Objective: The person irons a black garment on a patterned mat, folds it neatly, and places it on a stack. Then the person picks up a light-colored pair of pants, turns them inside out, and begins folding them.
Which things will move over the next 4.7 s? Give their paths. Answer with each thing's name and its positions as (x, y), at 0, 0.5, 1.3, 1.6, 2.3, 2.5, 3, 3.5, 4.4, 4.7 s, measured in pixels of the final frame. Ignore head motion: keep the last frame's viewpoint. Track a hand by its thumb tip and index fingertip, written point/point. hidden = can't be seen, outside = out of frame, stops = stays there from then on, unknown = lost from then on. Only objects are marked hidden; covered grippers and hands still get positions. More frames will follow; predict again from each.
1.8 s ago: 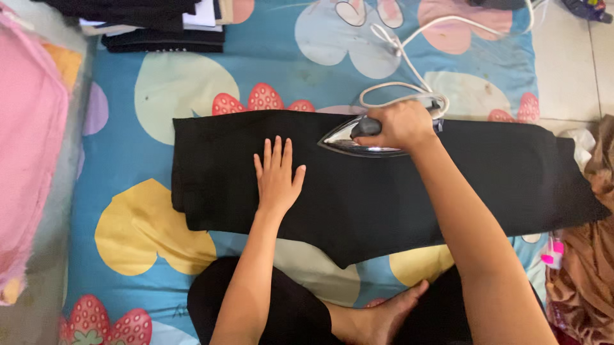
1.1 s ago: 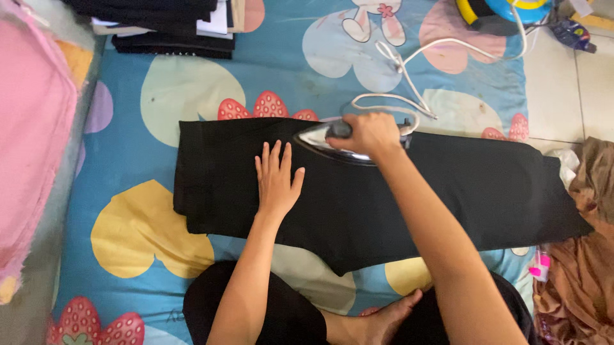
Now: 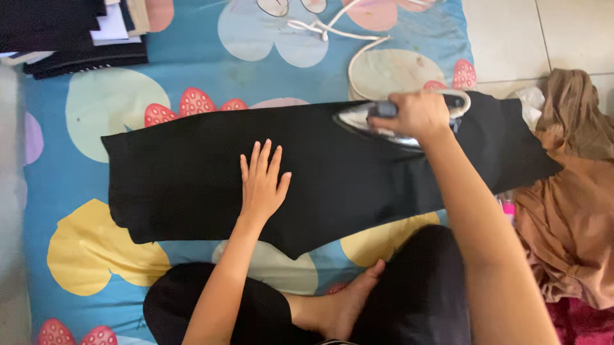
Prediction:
electric clothes iron: (393, 123) (405, 174) (429, 187) (408, 159) (415, 179) (403, 172) (382, 78) (370, 99) (402, 37) (402, 37)
left hand: (288, 173)/(278, 148) (319, 177)/(310, 152) (313, 195)/(305, 172) (306, 206)/(294, 181) (301, 204)/(286, 178) (298, 191)/(283, 165) (290, 174)/(275, 149) (284, 169)/(269, 143) (223, 169)/(197, 150) (161, 187)/(115, 191)
right hand: (371, 126)/(394, 113) (386, 194)/(394, 171) (403, 201)/(419, 183) (377, 156)/(398, 145) (390, 183)/(412, 170) (380, 173)/(402, 160) (355, 82)/(376, 67) (352, 140)/(351, 124) (334, 117)/(335, 92) (301, 138)/(300, 112)

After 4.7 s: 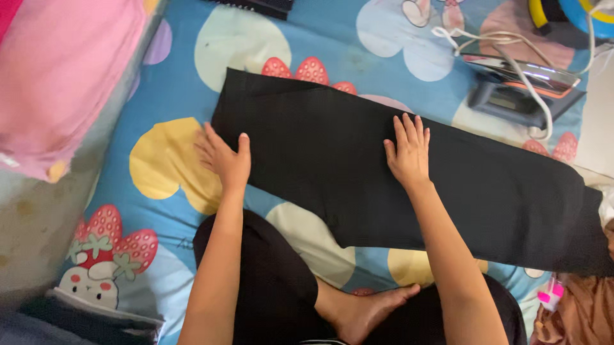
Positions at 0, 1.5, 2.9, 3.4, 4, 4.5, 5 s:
black pants: (379, 172) (312, 149) (323, 150) (310, 154) (322, 160) (276, 131) (260, 131)
left hand: (244, 137)/(205, 125) (154, 113)/(114, 126) (430, 236)/(449, 218) (438, 183)/(437, 147) (422, 251)/(433, 235) (292, 132)/(305, 124) (281, 143)/(278, 116)
right hand: (386, 141)/(396, 117) (325, 141)/(331, 118) (527, 215)/(553, 201) (544, 232)/(538, 224) (543, 183)/(540, 159) (344, 144)/(357, 116) (380, 169)/(386, 148)

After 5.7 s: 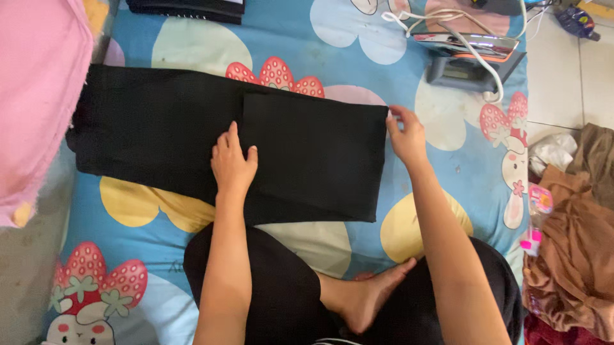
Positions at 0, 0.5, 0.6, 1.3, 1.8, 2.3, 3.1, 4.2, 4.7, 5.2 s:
left hand: (253, 150)/(232, 124) (252, 123)/(245, 116) (251, 120)/(246, 110) (250, 124)/(230, 101) (246, 137)/(238, 113) (282, 165)/(269, 142) (346, 205)/(348, 197) (346, 210)/(360, 193) (347, 207)/(340, 185) (282, 151)/(257, 125)
right hand: (388, 117)/(391, 107) (367, 110)/(371, 104) (368, 107)/(372, 105) (374, 112)/(380, 96) (371, 142)/(387, 120) (377, 180)/(383, 162) (353, 242)/(352, 223) (360, 241)/(366, 213) (384, 181)/(377, 178) (373, 137)/(379, 145)

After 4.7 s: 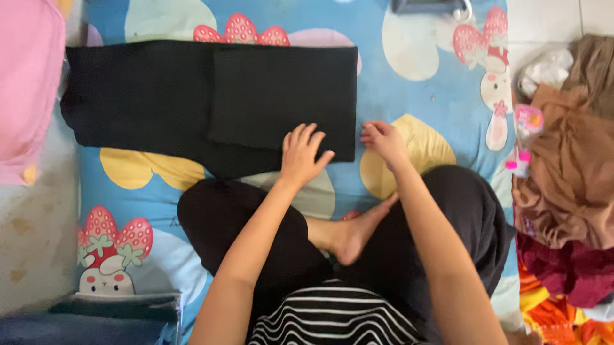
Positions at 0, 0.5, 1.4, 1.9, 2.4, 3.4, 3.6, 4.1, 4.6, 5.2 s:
black pants: (216, 105) (220, 96) (265, 94) (325, 96) (319, 93) (303, 86) (274, 80) (242, 78) (233, 87) (249, 90)
left hand: (330, 154)/(321, 134) (262, 109)/(235, 86) (310, 106)/(281, 84) (343, 111)/(332, 88) (326, 100)/(325, 78) (327, 141)/(326, 110) (310, 146)/(317, 118) (172, 109)/(184, 88) (188, 118)/(201, 107) (215, 128)/(203, 129)
right hand: (368, 126)/(363, 126) (353, 82)/(361, 91) (407, 74)/(414, 74) (472, 86)/(481, 79) (459, 102)/(472, 91) (427, 19)/outside outside (200, 40)/(205, 8) (276, 71)/(278, 59) (321, 109)/(326, 105)

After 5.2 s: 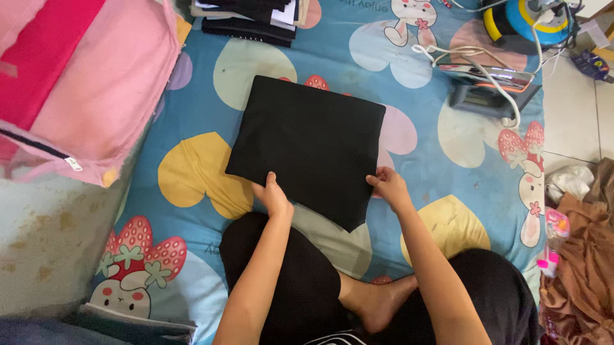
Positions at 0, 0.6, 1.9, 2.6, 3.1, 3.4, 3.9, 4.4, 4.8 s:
black pants: (309, 146) (306, 145) (362, 158) (359, 159) (364, 165) (363, 154) (363, 154) (363, 157) (363, 163)
left hand: (272, 172)/(256, 170) (271, 166)/(251, 170) (322, 181)/(320, 178) (317, 191)/(315, 184) (318, 207)/(297, 181) (377, 196)/(371, 166) (365, 160)/(349, 133) (344, 129)/(331, 105) (333, 103)/(331, 101)
right hand: (369, 176)/(372, 174) (361, 109)/(368, 102) (421, 186)/(429, 175) (418, 193)/(420, 184) (429, 200)/(438, 183) (385, 181)/(394, 154) (385, 159)/(399, 135) (400, 134)/(410, 116) (395, 100)/(397, 100)

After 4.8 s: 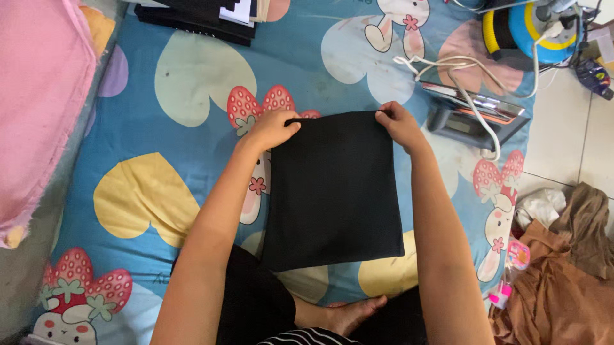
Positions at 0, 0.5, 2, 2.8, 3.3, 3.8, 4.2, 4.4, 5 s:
black pants: (333, 190) (331, 187) (307, 214) (233, 21) outside outside outside stops
left hand: (300, 124)/(299, 118) (267, 119)/(266, 117) (243, 202)/(247, 174) outside outside outside outside outside outside
right hand: (378, 115)/(381, 113) (390, 119)/(383, 124) (375, 234)/(372, 203) (326, 37)/(325, 10) outside outside outside outside (263, 2)/outside

